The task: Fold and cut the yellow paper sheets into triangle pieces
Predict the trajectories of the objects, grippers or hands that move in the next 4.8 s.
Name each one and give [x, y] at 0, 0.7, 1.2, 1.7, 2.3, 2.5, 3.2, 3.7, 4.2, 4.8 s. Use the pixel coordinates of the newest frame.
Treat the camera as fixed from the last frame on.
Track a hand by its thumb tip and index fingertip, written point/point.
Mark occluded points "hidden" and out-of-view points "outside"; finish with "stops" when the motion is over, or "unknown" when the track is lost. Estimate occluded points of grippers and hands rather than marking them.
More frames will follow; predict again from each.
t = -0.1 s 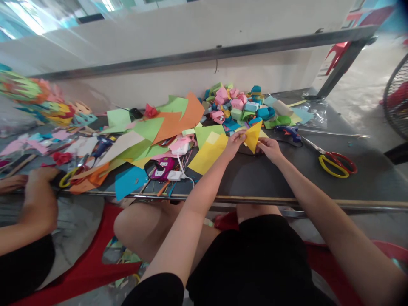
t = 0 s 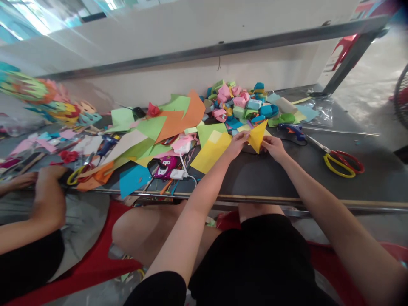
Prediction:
creased yellow paper sheet: [257, 136] [258, 137] [256, 139] [262, 133] [256, 133] [257, 134] [254, 152] [252, 146] stops
left hand: [249, 132]/[248, 138] [260, 155]/[257, 131] [249, 138]/[253, 136] [253, 137]/[246, 122] [246, 131]/[237, 140] [247, 133]/[241, 141] [245, 137]/[239, 142] [240, 126]/[247, 135] [252, 133]/[241, 143] [254, 132]/[240, 143]
right hand: [257, 142]/[258, 143] [255, 145]/[261, 142] [254, 144]/[259, 143] [268, 132]/[269, 132] [264, 135]/[264, 133] [262, 136]/[263, 135] [275, 160]/[273, 159] [247, 149]/[247, 146] [249, 143]/[250, 141] [256, 135]/[254, 136]

